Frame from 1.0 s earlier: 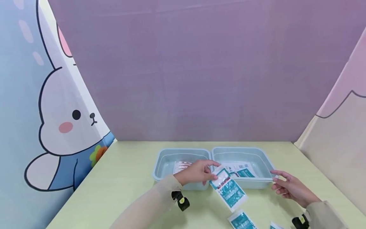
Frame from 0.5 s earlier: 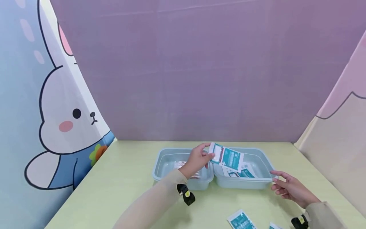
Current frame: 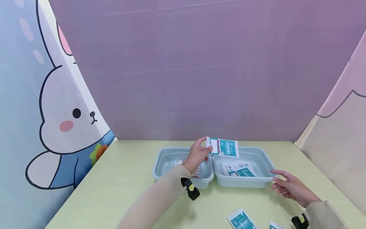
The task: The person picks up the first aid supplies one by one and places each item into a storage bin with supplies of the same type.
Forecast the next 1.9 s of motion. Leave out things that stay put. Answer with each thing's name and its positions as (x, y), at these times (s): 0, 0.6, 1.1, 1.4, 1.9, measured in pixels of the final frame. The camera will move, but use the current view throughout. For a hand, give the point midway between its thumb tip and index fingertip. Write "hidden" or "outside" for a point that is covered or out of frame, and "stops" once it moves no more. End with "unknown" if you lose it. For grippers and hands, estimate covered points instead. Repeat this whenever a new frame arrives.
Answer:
teal and white dressing packet: (222, 148) (232, 150) (234, 153) (235, 151) (237, 170)
left hand: (210, 142) (218, 145) (223, 148) (224, 146) unknown

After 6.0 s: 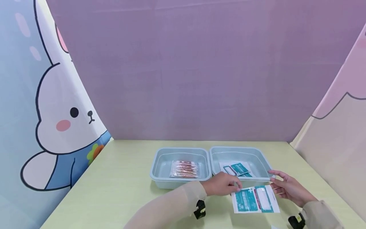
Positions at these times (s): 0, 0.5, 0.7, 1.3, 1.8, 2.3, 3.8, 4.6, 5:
teal and white dressing packet: (255, 200) (255, 185) (253, 177) (248, 161) (242, 162) (240, 158) (238, 171) stops
left hand: (240, 191) (239, 179) (238, 174) (234, 157) (230, 157) (230, 152) (162, 160) (152, 170) (153, 170)

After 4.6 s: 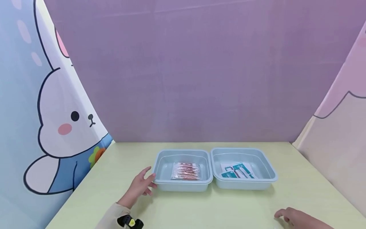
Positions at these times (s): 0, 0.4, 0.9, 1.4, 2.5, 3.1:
teal and white dressing packet: outside outside outside (277, 227) (255, 209) (247, 184)
right hand: (278, 227) (276, 227) outside outside (273, 209) (266, 187)

